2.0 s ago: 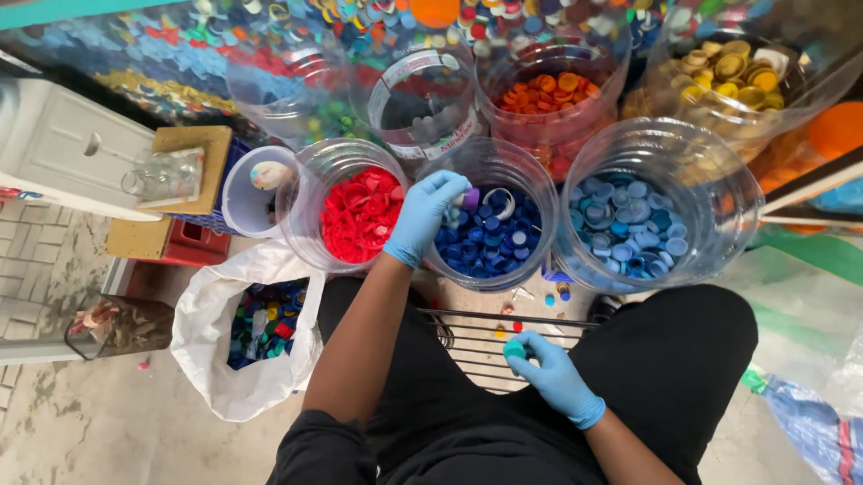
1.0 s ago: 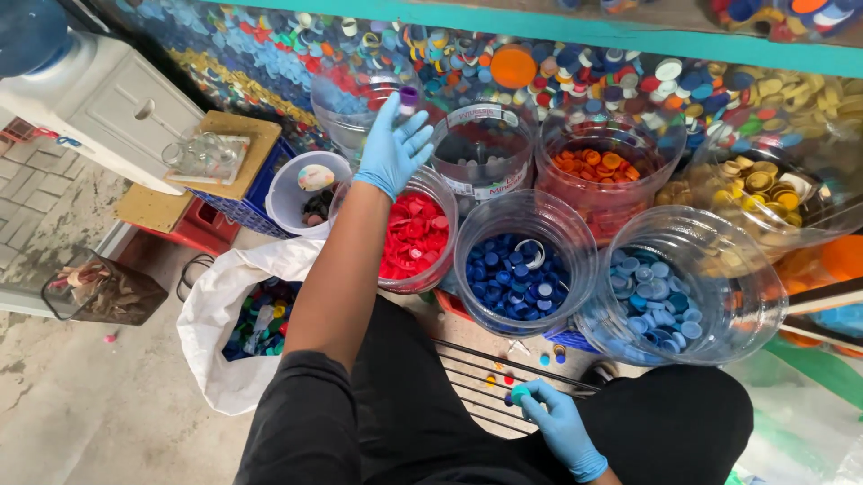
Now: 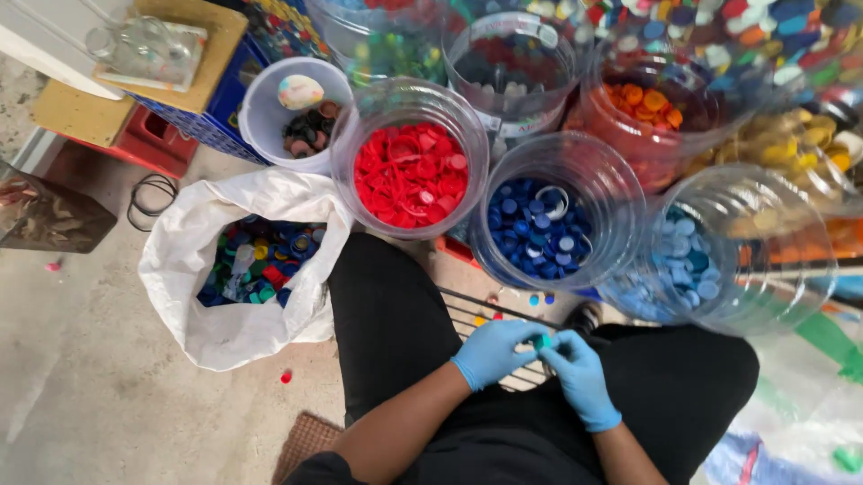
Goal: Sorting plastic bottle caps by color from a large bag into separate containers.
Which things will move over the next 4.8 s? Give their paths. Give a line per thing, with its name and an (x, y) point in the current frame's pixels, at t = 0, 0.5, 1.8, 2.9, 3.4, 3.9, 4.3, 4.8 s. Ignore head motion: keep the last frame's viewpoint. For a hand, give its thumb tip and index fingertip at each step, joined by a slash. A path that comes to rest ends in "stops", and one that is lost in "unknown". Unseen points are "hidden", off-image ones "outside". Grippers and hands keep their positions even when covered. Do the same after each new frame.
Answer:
teal bottle cap: (542, 342) (534, 337) (529, 360) (531, 356) (548, 439) (548, 457) (540, 409) (609, 357)
left hand: (539, 355)/(547, 334) (537, 345)/(543, 331) (534, 349)/(529, 362) (535, 368)/(539, 342) (562, 462)/(572, 428) (565, 478)/(574, 456) (546, 416)/(555, 409) (506, 391)/(519, 374)
right hand: (541, 348)/(547, 348) (541, 346)/(550, 335) (535, 356)/(529, 347) (538, 369)/(546, 342) (535, 443)/(545, 420) (528, 453)/(550, 445) (531, 426)/(548, 407) (581, 344)/(614, 330)

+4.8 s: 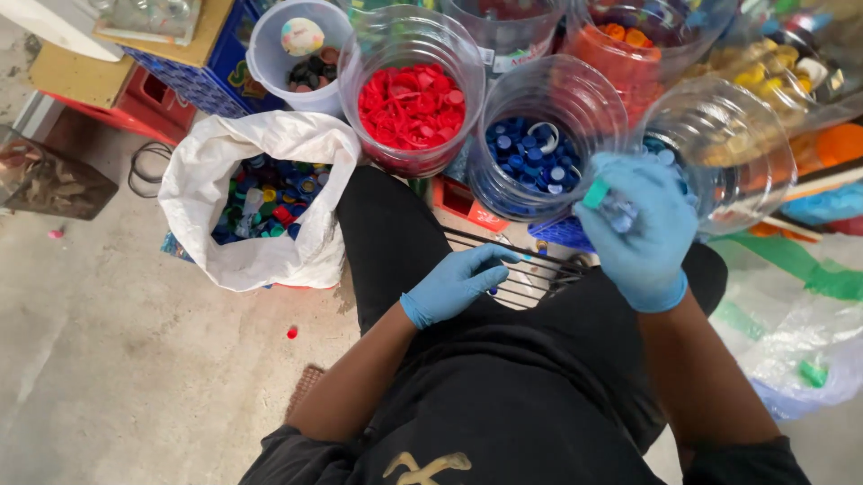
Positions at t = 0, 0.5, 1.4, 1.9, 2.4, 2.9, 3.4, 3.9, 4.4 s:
handful of mixed bottle caps: hidden hidden hidden (270, 182) (256, 182) (249, 169) (349, 171) (479, 194) (507, 201)
light blue bottle cap: hidden hidden hidden hidden hidden hidden hidden (455, 177) (726, 121)
left hand: (507, 272)/(518, 261) (364, 229)/(370, 217) (302, 198)/(304, 188) (284, 180)/(270, 179) (266, 179)/(249, 181) (252, 167)/(231, 168) (356, 174)/(343, 162) (489, 208)/(486, 183) (517, 221)/(519, 204)

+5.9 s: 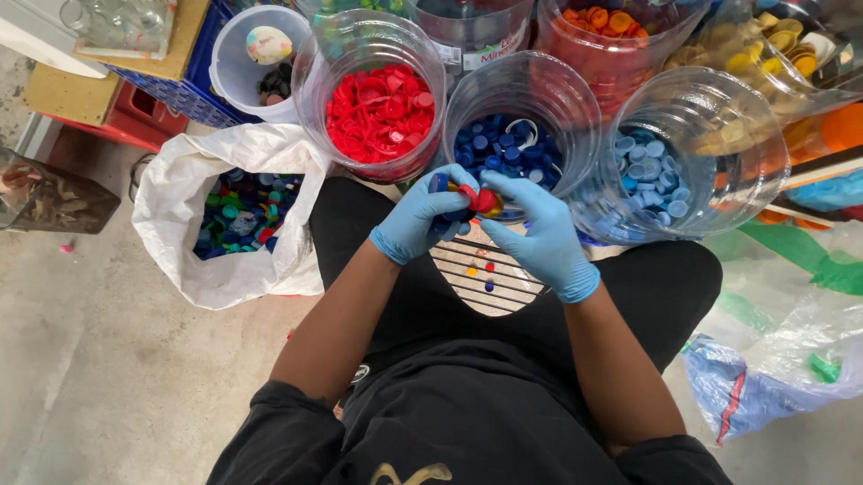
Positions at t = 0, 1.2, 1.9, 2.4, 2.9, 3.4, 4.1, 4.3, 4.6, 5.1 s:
handful of mixed bottle caps: (454, 199) (474, 206) (465, 216) (443, 235) (335, 103) (334, 93) (371, 99) (376, 115) (371, 125) (384, 133)
red bottle cap: (485, 201) (504, 221) (504, 170) hidden hidden hidden (471, 111) (456, 103) (473, 107) (426, 78)
left hand: (479, 195)/(477, 188) (495, 208)/(492, 204) (489, 215)/(486, 207) (466, 239)/(463, 231) (362, 103)/(360, 89) (353, 82)/(360, 73) (391, 74)/(395, 81) (396, 89)/(401, 91) (393, 104)/(397, 106) (408, 116)/(411, 118)
right hand: (481, 220)/(488, 172) (538, 219)/(540, 179) (532, 173)/(547, 130) (497, 161)/(490, 150) (475, 189)/(462, 183) (472, 207)/(468, 204) (476, 108)/(478, 114) (465, 101)/(464, 101) (473, 99)/(474, 102) (444, 84)/(434, 71)

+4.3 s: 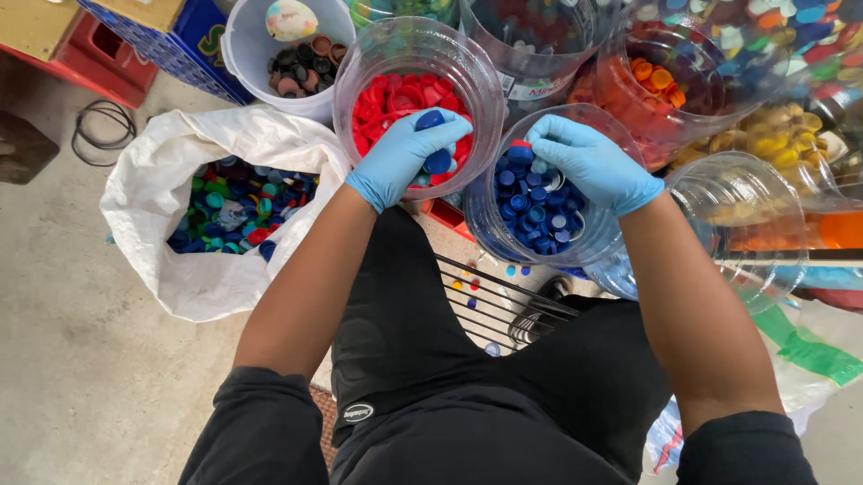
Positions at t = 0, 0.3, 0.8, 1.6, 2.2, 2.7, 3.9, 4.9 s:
handful of mixed bottle caps: (434, 143) (427, 153) (438, 163) (493, 190) (514, 198) (519, 198) (412, 142) (507, 178)
red bottle cap: (520, 145) (539, 153) (499, 116) hidden hidden hidden hidden hidden
dark blue bottle cap: hidden hidden hidden (486, 197) (558, 179) hidden hidden hidden
yellow bottle cap: hidden hidden hidden (498, 178) (519, 185) (522, 187) (405, 131) (547, 177)
left hand: (468, 123)/(464, 121) (460, 138)/(456, 136) (470, 152)/(468, 151) (516, 142)/(525, 171) (522, 144)/(543, 177) (525, 146)/(548, 177) (364, 91)/(425, 104) (493, 127)/(526, 143)
right hand: (532, 145)/(530, 145) (541, 146)/(541, 149) (518, 127)/(510, 110) (556, 170)/(557, 133) (548, 196)/(555, 158) (527, 216)/(535, 172) (388, 55)/(386, 39) (516, 193)/(510, 152)

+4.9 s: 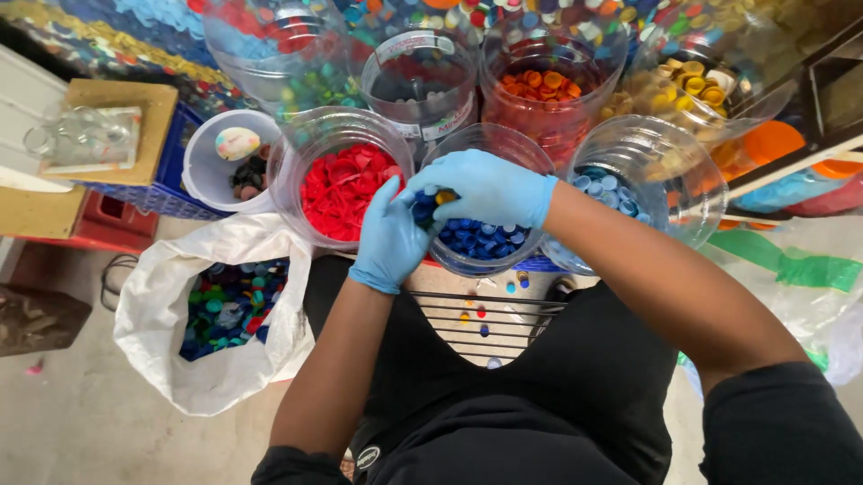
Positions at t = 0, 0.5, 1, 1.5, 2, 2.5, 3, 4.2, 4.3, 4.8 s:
handful of mixed bottle caps: (426, 209) (454, 222) (449, 237) (461, 231) (472, 237) (469, 246) (472, 243) hidden hidden hidden
dark green bottle cap: hidden (453, 230) (452, 248) (464, 241) (467, 244) (470, 247) (472, 249) (283, 32) (284, 14) hidden
left hand: (396, 174)/(432, 176) (453, 214)/(466, 189) (448, 233)/(461, 208) (465, 234)/(464, 207) (477, 240)/(455, 205) (469, 256)/(458, 209) (472, 237)/(463, 208) (297, 42)/(267, 15) (298, 26)/(269, 1) (186, 131)/(195, 128)
right hand: (424, 218)/(408, 189) (560, 107)/(565, 55) (746, 16)/outside (547, 150)/(532, 121) (482, 252)/(463, 230) (481, 257)/(464, 232) (483, 240)/(465, 221) (462, 317)/(448, 314) (463, 318)/(449, 317) (470, 329)/(462, 322)

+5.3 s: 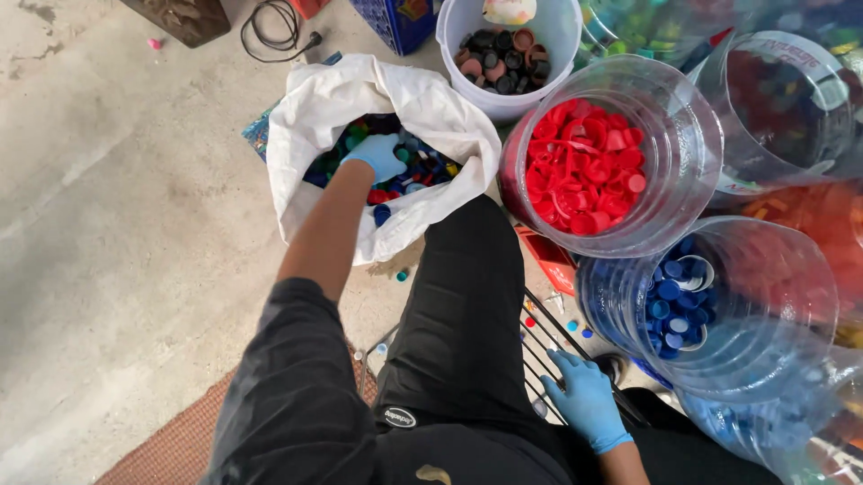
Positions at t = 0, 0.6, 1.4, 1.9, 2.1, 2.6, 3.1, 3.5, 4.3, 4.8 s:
handful of green and blue bottle caps: hidden hidden (368, 139) (373, 144) (376, 149) (388, 154) (384, 154) (384, 156) (384, 160) (388, 149)
left hand: (404, 170)/(400, 149) (425, 169)/(419, 163) (382, 156)/(370, 143) (387, 162)/(374, 160) (387, 168)/(376, 167) (400, 172)/(386, 170) (383, 173)/(382, 167) (379, 175)/(379, 171) (376, 177)/(382, 175) (385, 171)/(395, 154)
right hand: (543, 378)/(550, 350) (537, 367)/(544, 349) (532, 358)/(535, 344) (542, 366)/(539, 346) (543, 367)/(538, 345) (544, 365)/(538, 344) (545, 364)/(539, 344) (545, 365)/(539, 344) stops

